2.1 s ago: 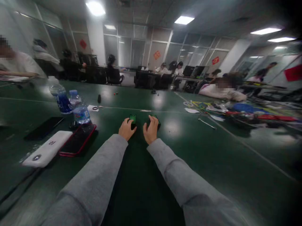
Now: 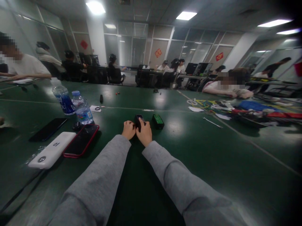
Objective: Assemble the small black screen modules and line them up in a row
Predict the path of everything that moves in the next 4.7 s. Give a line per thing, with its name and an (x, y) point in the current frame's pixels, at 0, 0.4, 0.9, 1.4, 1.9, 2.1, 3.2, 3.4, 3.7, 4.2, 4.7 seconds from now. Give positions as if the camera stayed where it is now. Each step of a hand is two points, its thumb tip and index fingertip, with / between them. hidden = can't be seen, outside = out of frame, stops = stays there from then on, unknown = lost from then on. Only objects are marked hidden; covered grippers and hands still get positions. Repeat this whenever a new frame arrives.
black plastic module shell: (139, 122) (142, 115) (131, 123) (124, 118) stops
black plastic module shell: (158, 124) (158, 124) (158, 124) (156, 123) (156, 123) (155, 123) (150, 121) (150, 120) (150, 120) (164, 119) (164, 119)
green circuit board with screen: (158, 119) (158, 119) (158, 119) (158, 119) (156, 118) (154, 119) hidden hidden hidden (152, 120) (152, 120)
left hand: (135, 127)/(136, 126) (130, 120)/(130, 117) (128, 118)/(130, 115) (127, 119)/(127, 115) (145, 130)/(144, 123) (143, 130)/(145, 124) (141, 127)/(143, 123) (141, 127)/(143, 123) (141, 127)/(143, 124) (138, 124)/(141, 122) (142, 126)/(143, 123)
right hand: (139, 128)/(140, 118) (141, 122)/(143, 114) (130, 128)/(129, 121) (153, 124)/(163, 116) (156, 126)/(161, 119) (156, 127)/(159, 118) (154, 127)/(150, 119) (148, 128)/(148, 120) (152, 127)/(153, 119) (164, 123)/(167, 117) (150, 126)/(153, 120)

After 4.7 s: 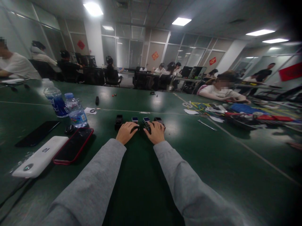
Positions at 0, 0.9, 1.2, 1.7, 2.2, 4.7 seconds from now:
right hand: (146, 129)/(149, 123) (145, 128)/(145, 122) (145, 128)/(144, 122) (148, 125)/(148, 119) (157, 124)/(159, 120) (194, 142)/(207, 128)

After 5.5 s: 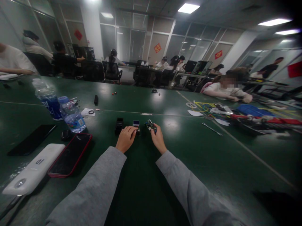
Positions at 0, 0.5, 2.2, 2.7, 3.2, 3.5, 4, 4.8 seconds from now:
black module with green circuit back: hidden hidden hidden hidden (242, 176) (164, 138) (150, 127) (150, 126)

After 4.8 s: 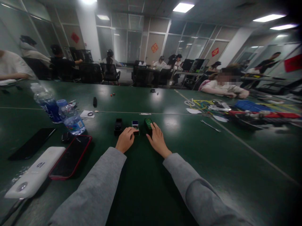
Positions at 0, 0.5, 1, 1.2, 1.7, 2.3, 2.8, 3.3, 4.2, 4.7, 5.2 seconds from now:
black plastic module shell: (118, 126) (119, 124) (127, 126) (128, 126) (128, 126) (128, 126) (128, 126) (128, 126) (127, 129) (127, 129) (133, 130)
green circuit board with screen: (135, 127) (135, 127) (135, 127) (135, 127) (135, 127) (135, 127) (139, 131) (140, 131) (141, 133) (188, 156) outside
left hand: (133, 134)/(139, 131) (124, 131)/(127, 125) (131, 130)/(133, 128) (127, 130)/(133, 126) (130, 130)/(133, 126) (129, 130)/(133, 126) (128, 130)/(133, 126) (128, 130)/(133, 126) (120, 127)/(124, 124) (122, 128)/(125, 125) (129, 130)/(130, 124)
right hand: (149, 134)/(151, 124) (150, 134)/(149, 125) (150, 134)/(150, 125) (150, 134)/(149, 125) (155, 132)/(155, 124) (155, 131)/(155, 123) (138, 138)/(139, 131) (143, 137)/(142, 129) (144, 138)/(142, 129) unknown

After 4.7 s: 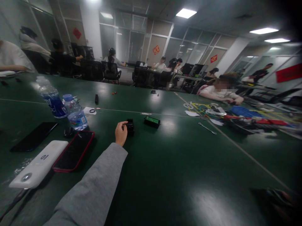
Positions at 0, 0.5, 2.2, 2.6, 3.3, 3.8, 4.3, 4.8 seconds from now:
green circuit board with screen: (186, 153) outside hidden hidden hidden hidden hidden hidden
left hand: (125, 126)/(128, 123) (132, 128)/(133, 122) (129, 134)/(133, 131) (132, 135)/(135, 132) (133, 133)/(132, 127) (131, 130)/(134, 127) (134, 133)/(134, 127) (137, 137)/(134, 126)

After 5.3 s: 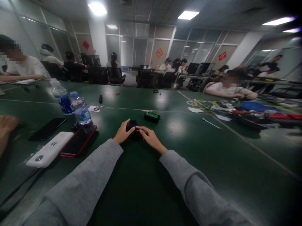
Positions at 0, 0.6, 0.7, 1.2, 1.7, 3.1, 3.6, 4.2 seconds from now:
black module with green circuit back: (152, 117) (151, 117) (152, 118) (152, 119) (150, 123) (140, 125) stops
left hand: (134, 128)/(131, 119) (134, 128)/(130, 119) (134, 128)/(130, 119) (134, 127)/(131, 119) (134, 127)/(132, 120) (137, 133)/(132, 120) (136, 132)/(132, 120) (134, 128)/(132, 120)
right hand: (141, 131)/(137, 127) (153, 127)/(155, 119) (153, 127)/(155, 120) (154, 128)/(155, 120) (149, 130)/(150, 121) (142, 135)/(139, 128) (140, 135)/(139, 128) (140, 133)/(140, 124)

